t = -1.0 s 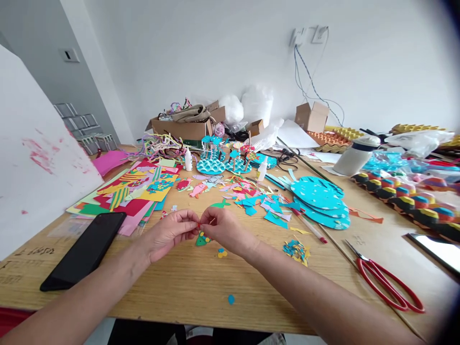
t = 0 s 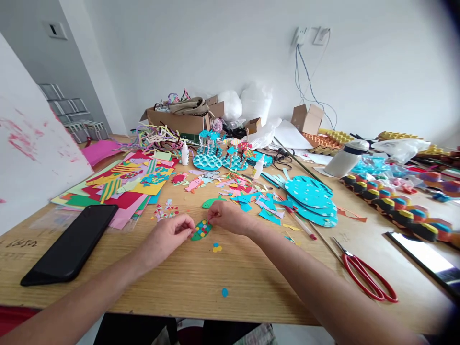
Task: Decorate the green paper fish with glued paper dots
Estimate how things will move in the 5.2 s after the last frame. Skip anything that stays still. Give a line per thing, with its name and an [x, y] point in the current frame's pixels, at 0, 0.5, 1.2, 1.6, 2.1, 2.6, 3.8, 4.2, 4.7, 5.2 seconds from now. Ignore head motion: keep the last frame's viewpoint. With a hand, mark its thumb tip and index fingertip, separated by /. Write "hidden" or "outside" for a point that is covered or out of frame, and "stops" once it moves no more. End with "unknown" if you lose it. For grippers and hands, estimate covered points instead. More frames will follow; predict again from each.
left hand: [194, 233]/[195, 233] [192, 242]/[199, 245] [192, 242]/[199, 245] [190, 241]/[198, 244] [190, 241]/[197, 244] [189, 242]/[198, 244] [202, 220]/[199, 223] [212, 217]/[211, 218] [195, 233]/[200, 240] [190, 238]/[198, 244]
right hand: [213, 222]/[209, 224] [212, 222]/[208, 224] [211, 221]/[207, 221] [212, 217]/[208, 220] [212, 221]/[208, 223] [212, 222]/[208, 224] [203, 224]/[200, 227] [214, 219]/[212, 222] [217, 226]/[215, 229] [215, 226]/[213, 229]

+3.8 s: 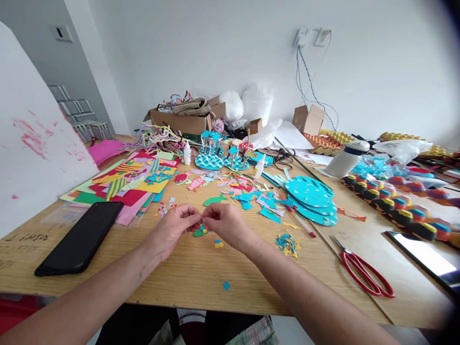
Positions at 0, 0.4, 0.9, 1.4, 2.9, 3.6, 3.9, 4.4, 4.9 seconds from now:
left hand: [205, 216]/[202, 219] [214, 214]/[213, 214] [198, 230]/[203, 236] [193, 234]/[200, 240] stops
right hand: [205, 221]/[203, 223] [215, 216]/[214, 219] [218, 223]/[217, 226] [217, 223]/[214, 226] [217, 222]/[210, 224] stops

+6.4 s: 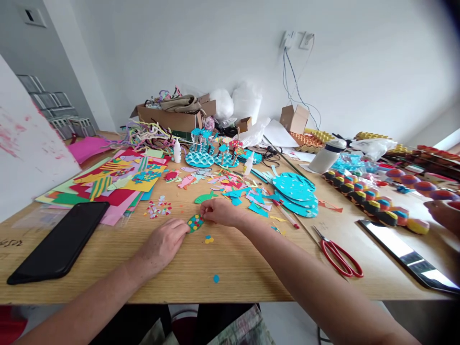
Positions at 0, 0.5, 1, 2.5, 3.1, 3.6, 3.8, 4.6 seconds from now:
green paper fish with colored dots: [195, 222] [194, 222] [194, 223] [192, 225] [194, 193] [198, 192] [197, 192] [201, 190]
left hand: [182, 230]/[190, 236] [183, 229]/[189, 234] [177, 229]/[186, 226] [178, 229]/[186, 223] [190, 193]/[192, 195] [202, 194]/[200, 192] [201, 194]/[200, 192] [197, 189]/[201, 189]
right hand: [206, 216]/[201, 218] [200, 211]/[196, 212] [208, 211]/[200, 213] [208, 224]/[205, 223] [207, 198]/[209, 195] [210, 195]/[213, 193] [205, 200]/[208, 197] [207, 198]/[209, 199]

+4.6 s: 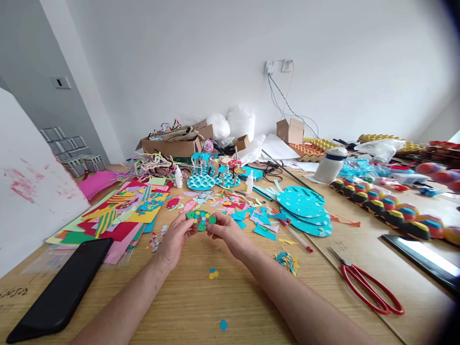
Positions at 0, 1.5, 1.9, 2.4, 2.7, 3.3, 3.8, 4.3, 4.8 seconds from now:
green paper fish with colored dots: [201, 219] [201, 229] [200, 226] [202, 226] [200, 225] [171, 206] [130, 218] [128, 222] [128, 222]
left hand: [196, 219]/[200, 218] [197, 226]/[197, 229] [200, 225]/[202, 229] [201, 227]/[202, 230] [198, 226]/[200, 229] [162, 209]/[161, 210] [125, 216]/[125, 214] [120, 216]/[120, 217] [199, 306]/[217, 282]
right hand: [207, 228]/[209, 227] [207, 228]/[208, 228] [208, 225]/[210, 226] [207, 229]/[209, 229] [208, 225]/[210, 227] [211, 222]/[212, 222] [208, 228]/[209, 227] [208, 225]/[210, 226] [226, 206]/[227, 208]

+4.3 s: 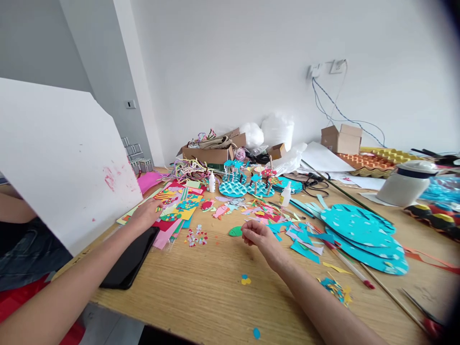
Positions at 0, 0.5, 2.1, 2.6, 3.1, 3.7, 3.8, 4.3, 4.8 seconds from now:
left hand: [165, 209]/[165, 210] [232, 304]/[251, 287] [254, 265]/[261, 271] unknown
right hand: [242, 230]/[243, 232] [261, 214]/[263, 217] [258, 242]/[255, 241] [258, 244]/[253, 243] [257, 240]/[252, 241] [257, 341]/[252, 282] outside/[248, 287] [242, 284]/[246, 245] [254, 259]/[254, 263]

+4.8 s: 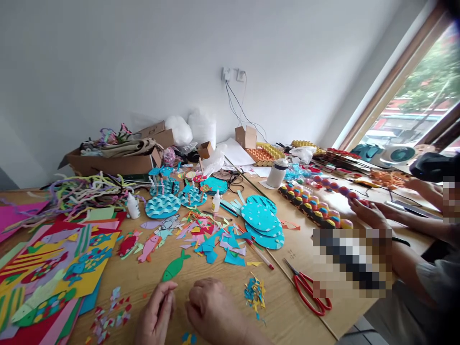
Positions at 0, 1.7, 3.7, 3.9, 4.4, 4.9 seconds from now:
blue paper disc with wavy stripes: [162, 206] [162, 206] [160, 203] [162, 213] [164, 245] [166, 254]
left hand: [174, 295]/[176, 287] [167, 267]/[167, 260] [144, 210]/[145, 209] [145, 225]/[141, 226] [140, 267]/[137, 257] [140, 275]/[137, 267]
right hand: [193, 306]/[194, 312] [183, 277]/[174, 278] [183, 279]/[174, 281] [188, 259]/[185, 260] [196, 253]/[191, 254] [195, 259]/[195, 267]

